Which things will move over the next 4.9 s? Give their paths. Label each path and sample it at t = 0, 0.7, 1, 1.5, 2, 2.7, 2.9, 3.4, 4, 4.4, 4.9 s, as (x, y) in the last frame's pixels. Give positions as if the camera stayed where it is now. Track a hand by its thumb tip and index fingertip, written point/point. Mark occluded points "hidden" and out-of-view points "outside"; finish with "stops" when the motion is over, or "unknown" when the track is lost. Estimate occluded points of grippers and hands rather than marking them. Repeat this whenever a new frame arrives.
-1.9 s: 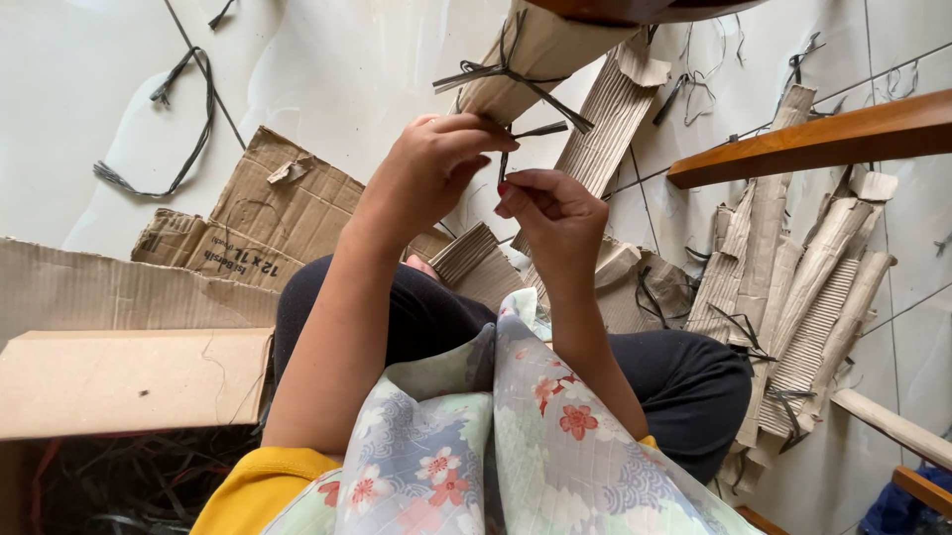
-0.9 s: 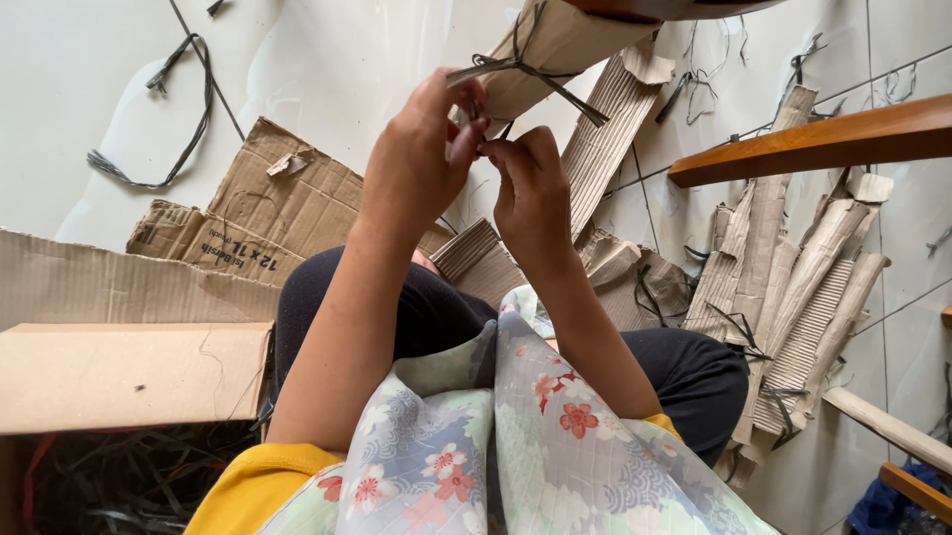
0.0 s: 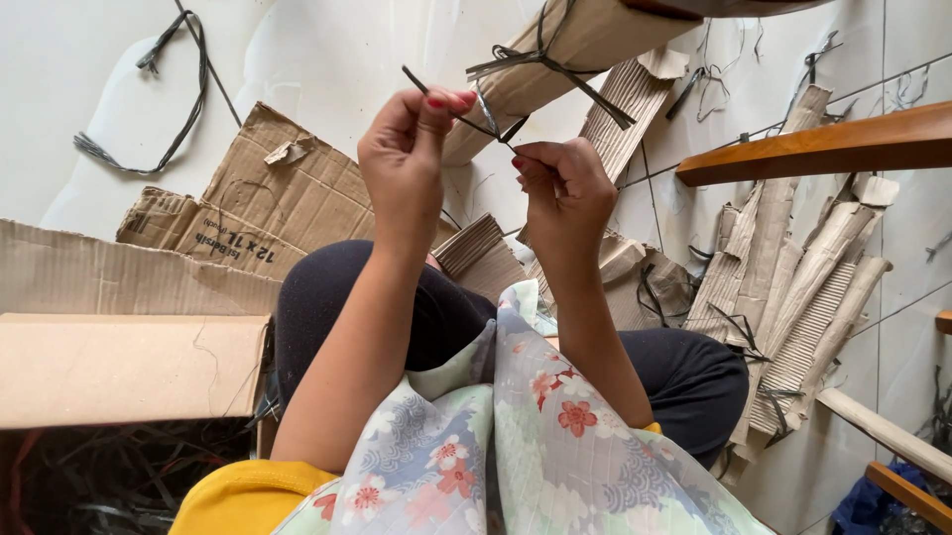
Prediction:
black plastic string: (495, 135) (503, 120) (540, 104) (520, 110) (510, 113) (514, 120) (513, 121) (490, 110) (472, 110) (484, 101) (491, 106)
left hand: (445, 102)/(461, 109) (368, 51)/(391, 61) (314, 48)/(319, 33) (489, 148)/(503, 142) (493, 146)/(504, 133) (500, 130)/(511, 135) (501, 131)/(518, 137) (457, 105)/(472, 105) (430, 78)/(449, 75) (432, 50)/(443, 53) (470, 109)/(458, 75)
right hand: (518, 164)/(520, 157) (532, 145)/(529, 153) (585, 139)/(588, 146) (524, 123)/(545, 96) (526, 117)/(534, 102) (528, 124)/(522, 124) (529, 125)/(525, 121) (505, 145)/(516, 115) (477, 161)/(481, 162) (534, 136)/(528, 150) (519, 138)/(518, 146)

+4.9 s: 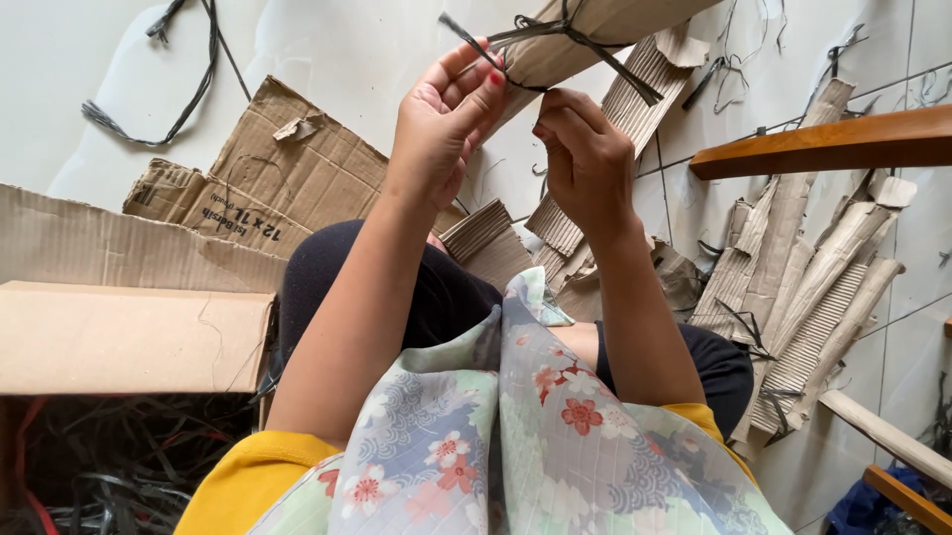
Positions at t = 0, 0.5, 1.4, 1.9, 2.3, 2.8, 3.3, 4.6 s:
black plastic string: (516, 83) (511, 82) (492, 68) (489, 63) (494, 75) (502, 80) (495, 86) (517, 79)
left hand: (493, 85)/(483, 47) (504, 85)/(503, 77) (487, 86)/(486, 82) (482, 92)/(444, 16) (484, 95)/(445, 14) (490, 92)/(449, 34) (483, 103)/(447, 41) (529, 241)/(522, 214)
right hand: (544, 121)/(542, 130) (527, 154)/(534, 162) (497, 95)/(499, 87) (497, 89)/(494, 69) (506, 96)/(503, 85) (498, 102)/(501, 89) (495, 102)/(512, 85) (665, 332)/(666, 313)

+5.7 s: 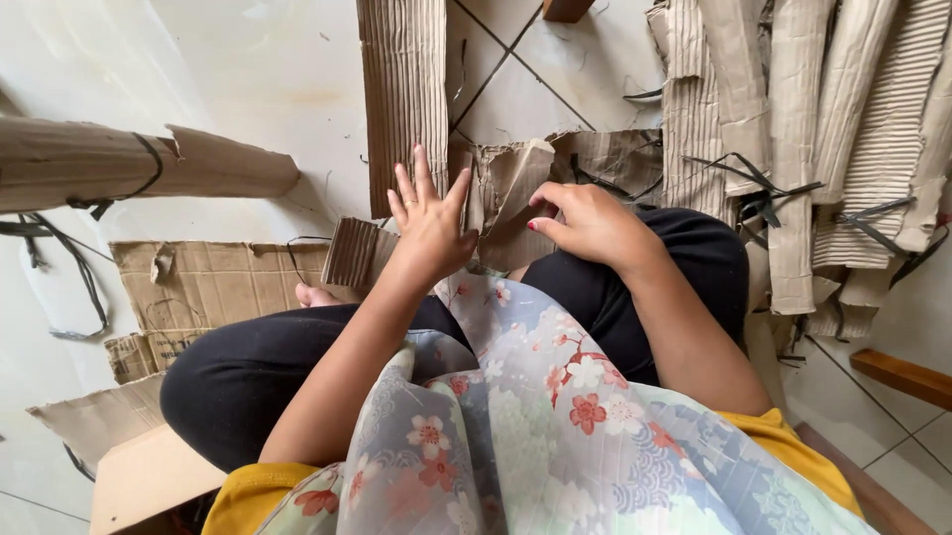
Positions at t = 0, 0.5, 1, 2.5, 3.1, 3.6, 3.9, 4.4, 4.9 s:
black plastic string: (592, 177) (592, 177) hidden (307, 88) (295, 68) (243, 136) (266, 158) (285, 159) (278, 167)
long corrugated cardboard strip: (405, 82) (373, 80) (352, 68) stops
left hand: (474, 236)/(462, 173) (488, 232)/(479, 177) (515, 235)/(544, 197) (134, 194)/(131, 178) (97, 133)/(185, 109) (109, 174)/(143, 159) (197, 202)/(219, 214) (209, 192)/(218, 179) (206, 201)/(207, 186)
right hand: (540, 224)/(537, 208) (627, 176)/(623, 168) (566, 188)/(564, 169) (261, 138)/(250, 125) (211, 88)/(194, 91) (216, 132)/(209, 131) (188, 175)/(185, 178) (212, 219)/(209, 218) (182, 233)/(208, 226)

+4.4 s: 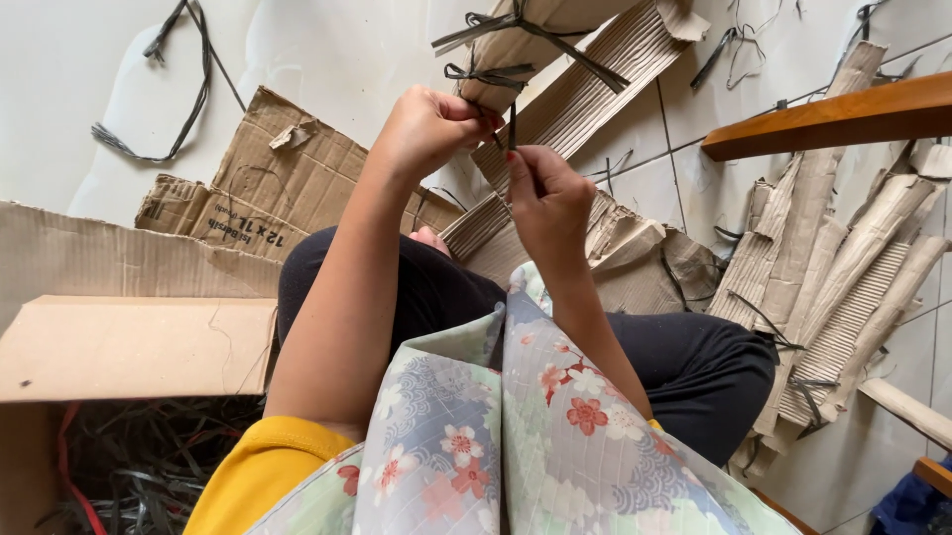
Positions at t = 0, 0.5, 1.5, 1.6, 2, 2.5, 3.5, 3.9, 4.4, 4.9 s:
black plastic string: (503, 131) (494, 134) (473, 115) (474, 113) (467, 124) (459, 129) (470, 102) (495, 98) (516, 104) (497, 98)
left hand: (484, 129)/(495, 123) (489, 137)/(495, 125) (454, 112)/(446, 141) (461, 118)/(459, 134) (459, 124)/(459, 110) (439, 134)/(431, 133) (418, 49)/(413, 30) (436, 37)/(447, 37) (494, 33)/(506, 52) (458, 39)/(459, 44)
right hand: (507, 159)/(505, 157) (477, 155)/(491, 161) (477, 127)/(482, 115) (483, 127)/(489, 115) (474, 141)/(476, 127) (462, 147)/(480, 130) (496, 115)/(492, 116) (515, 104)/(518, 104) (540, 141)/(536, 145) (528, 146)/(518, 135)

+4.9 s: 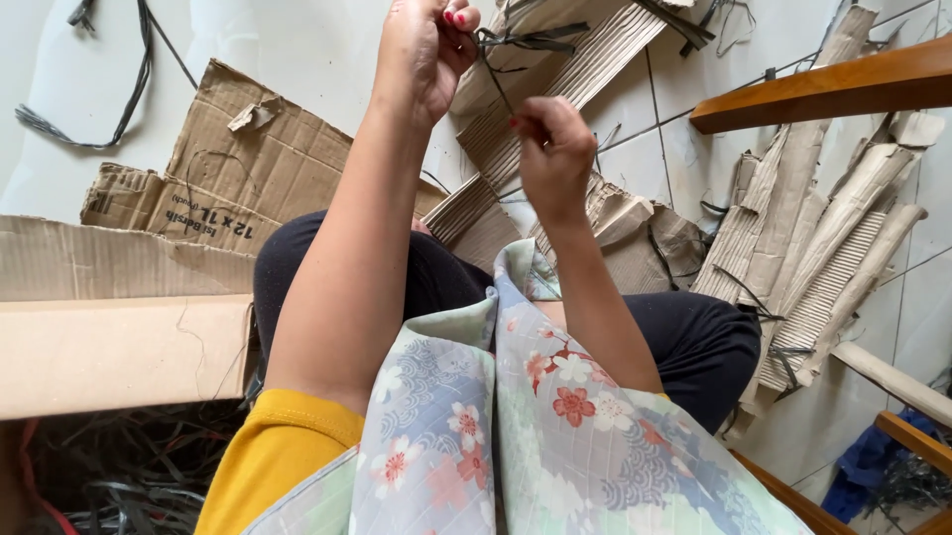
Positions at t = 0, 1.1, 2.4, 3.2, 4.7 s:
left hand: outside/(447, 4) (497, 81)/(489, 74) (476, 73)/(466, 83) (478, 78)/(463, 60) (464, 73)/(468, 60)
right hand: (522, 122)/(512, 111) (471, 139)/(476, 130) (485, 89)/(493, 77) (486, 91)/(510, 76) (482, 108)/(495, 106)

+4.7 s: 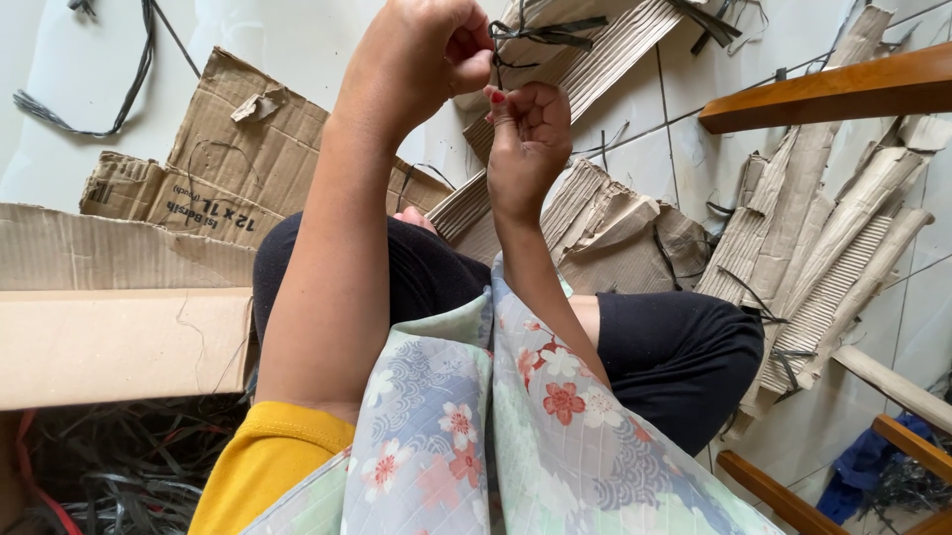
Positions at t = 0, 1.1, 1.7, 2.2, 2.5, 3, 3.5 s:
black plastic string: (763, 308) (763, 308) (763, 308) (763, 308) (763, 308) (770, 315) (740, 293)
left hand: (477, 62)/(483, 48) (478, 138)/(467, 110) (692, 378)/(703, 373) (836, 406)/(845, 406) (814, 385)/(824, 381) (818, 332)/(849, 310) (808, 323)/(835, 300)
right hand: (494, 98)/(508, 97) (546, 254)/(549, 224) (729, 372)/(737, 359) (823, 392)/(825, 389) (801, 347)/(844, 336) (827, 337)/(834, 326) (750, 304)/(764, 294)

